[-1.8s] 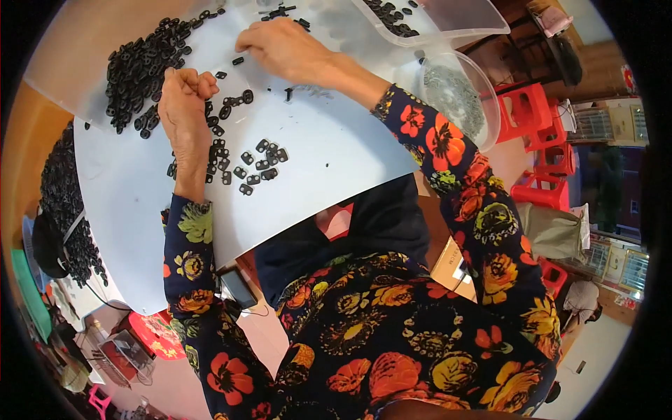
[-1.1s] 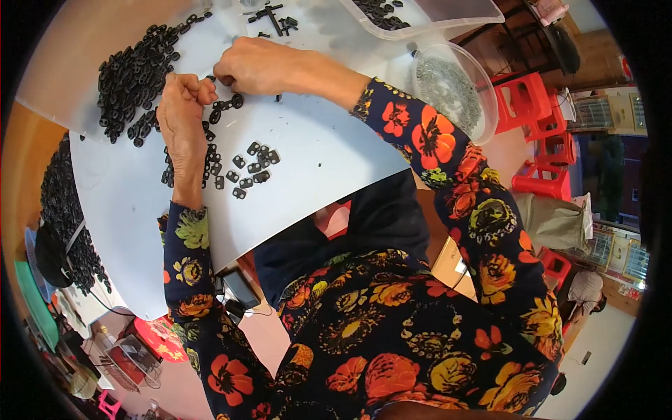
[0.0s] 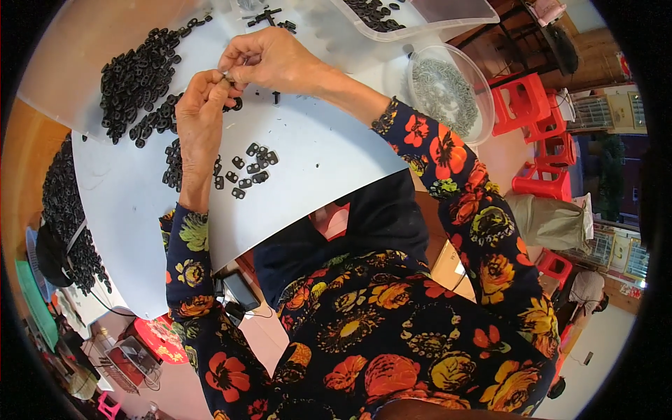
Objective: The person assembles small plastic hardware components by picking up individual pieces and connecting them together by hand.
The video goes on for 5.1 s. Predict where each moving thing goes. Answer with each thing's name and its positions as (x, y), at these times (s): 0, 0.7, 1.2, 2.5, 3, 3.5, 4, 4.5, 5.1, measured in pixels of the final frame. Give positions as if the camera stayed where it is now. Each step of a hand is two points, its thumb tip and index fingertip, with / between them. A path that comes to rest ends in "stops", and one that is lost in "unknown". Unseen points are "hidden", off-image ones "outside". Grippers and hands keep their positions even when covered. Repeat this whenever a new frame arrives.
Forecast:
small black plastic insert: (228, 79) (233, 82) (233, 85) (245, 89) (254, 93) (256, 93) (256, 90) (255, 89) (265, 74)
left hand: (225, 80)/(231, 76) (229, 83)/(236, 81) (228, 86)/(234, 82) (236, 90)/(242, 89) (247, 94)/(253, 95) (252, 96)/(256, 96) (254, 94)/(257, 92) (246, 89)/(252, 85) (189, 88)/(195, 89)
right hand: (234, 73)/(228, 72) (286, 78)/(284, 77) (293, 88)/(299, 87) (266, 89)/(258, 80) (264, 82)/(254, 78) (261, 86)/(253, 78) (259, 84)/(261, 87) (258, 78)/(259, 83) (267, 74)/(263, 73)

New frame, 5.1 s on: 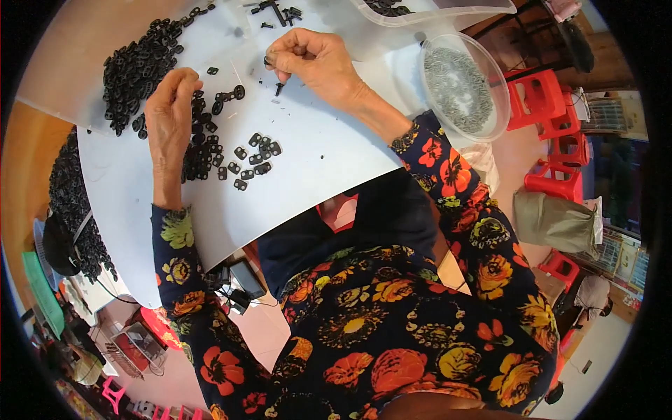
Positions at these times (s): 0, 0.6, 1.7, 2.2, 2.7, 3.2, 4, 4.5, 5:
small black plastic insert: (268, 61) (263, 72) (264, 60) (253, 77) (251, 80) hidden hidden hidden hidden
black oval plastic housing: (238, 92) (239, 88) (256, 64) (246, 65) (252, 68) (257, 76) (259, 84) (260, 81) hidden
left hand: (189, 78)/(196, 78) (237, 97)/(237, 84) (245, 73)/(261, 82) (237, 73)/(247, 85) (240, 70)/(251, 84) (245, 71)/(251, 90) (244, 77)/(254, 98) (246, 74)/(256, 95) (176, 66)/(198, 77)
right hand: (269, 61)/(266, 60) (266, 68)/(256, 65) (271, 59)/(258, 52) (270, 76)/(251, 56) (263, 80)/(249, 62) (257, 94)/(254, 69) (257, 96)/(261, 80) (257, 93)/(264, 78) outside

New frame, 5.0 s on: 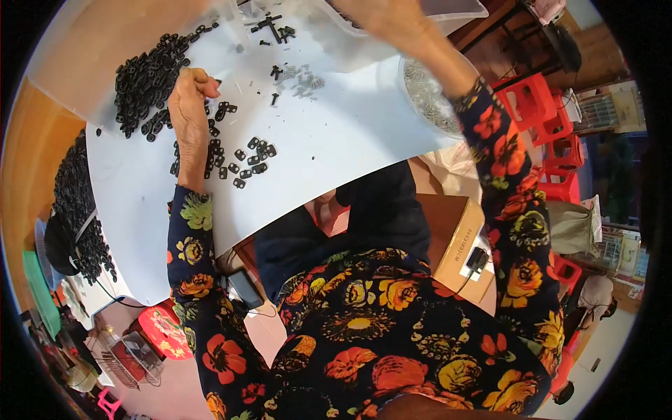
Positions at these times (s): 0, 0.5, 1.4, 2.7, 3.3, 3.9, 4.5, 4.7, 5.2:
small black plastic insert: (224, 105) (224, 105) hidden (258, 84) (262, 85) stops
left hand: (190, 73)/(209, 86) (189, 71)/(210, 78) (231, 113)/(236, 102) (251, 90)/(259, 88) (254, 87)/(263, 88) (260, 91)/(269, 91) stops
right hand: outside (264, 75)/(260, 75) (268, 91)/(263, 86) (269, 80)/(260, 70) (269, 80)/(263, 71) (271, 81)/(264, 70) (268, 79)/(268, 83) stops

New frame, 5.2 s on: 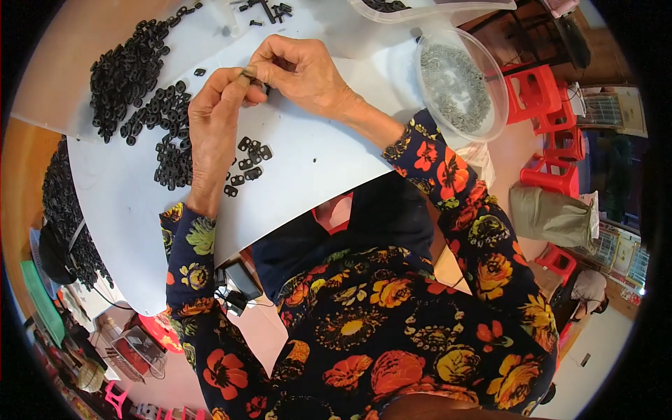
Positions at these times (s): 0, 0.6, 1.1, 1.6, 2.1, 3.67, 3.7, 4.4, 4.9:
black oval plastic housing: hidden hidden hidden hidden hidden (212, 85) (214, 84) (248, 78) (239, 74)
left hand: (243, 79)/(256, 80) (240, 85)/(240, 72) (244, 81)/(252, 88) (235, 84)/(249, 90) (183, 88)/(188, 81) (208, 93)/(204, 85) (210, 93)/(206, 84) (240, 83)/(251, 75) (230, 70)/(244, 69)
right hand: (253, 71)/(257, 75) (251, 63)/(249, 72) (258, 78)/(250, 63) (254, 73)/(252, 71) (256, 67)/(252, 63) (256, 68)/(252, 66) (257, 68)/(252, 65) (257, 62)/(247, 62) (257, 61)/(246, 61)

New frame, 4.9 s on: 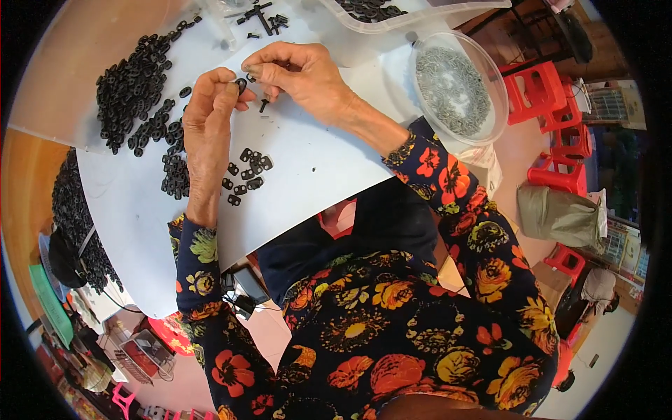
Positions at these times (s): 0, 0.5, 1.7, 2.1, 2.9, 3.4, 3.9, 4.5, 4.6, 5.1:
small black plastic insert: (251, 77) (251, 78) (246, 90) (241, 92) hidden hidden hidden hidden hidden hidden
black oval plastic housing: (239, 85) (236, 78) (242, 80) (239, 82) (245, 91) (251, 91) (254, 93) (240, 89) (224, 66) hidden
left hand: (230, 82)/(244, 79) (227, 80)/(238, 74) (234, 83)/(245, 97) (224, 84)/(240, 103) (234, 85)/(243, 105) (240, 88)/(244, 108) (241, 90)/(244, 111) (232, 82)/(243, 106) (216, 77)/(234, 98) (169, 96)/(188, 107)
right hand: (255, 72)/(246, 72) (259, 74)/(249, 64) (255, 88)/(243, 73) (246, 100)/(238, 77) (249, 109)/(243, 83) (251, 108)/(251, 85) (251, 107)/(257, 91) (239, 103)/(242, 90) (233, 75)/(238, 63) (254, 29)/(257, 17)

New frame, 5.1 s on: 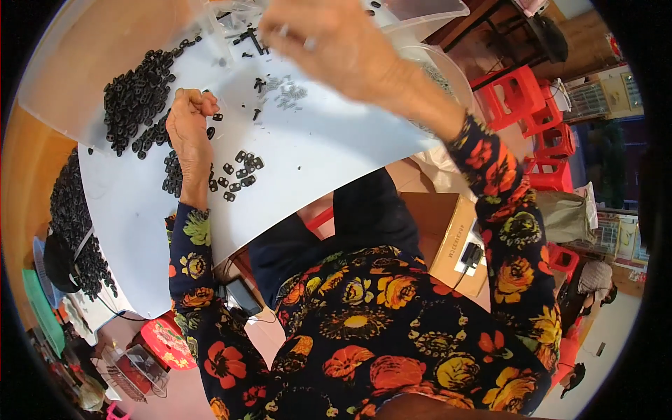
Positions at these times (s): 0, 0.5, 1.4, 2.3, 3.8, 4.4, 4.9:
small black plastic insert: (217, 117) (217, 117) (234, 102) (247, 72) (244, 86) (262, 83) (260, 76)
left hand: (184, 93)/(200, 105) (166, 83)/(185, 91) (185, 77)/(203, 92) (238, 82)/(245, 81) (239, 87)/(247, 95) (250, 94)/(259, 101) (242, 93)/(253, 94)
right hand: (275, 36)/(277, 27) (245, 85)/(241, 84) (241, 108)/(241, 106) (250, 72)/(247, 69) (294, 56)/(291, 57) (263, 87)/(259, 90) (262, 85)/(255, 87)

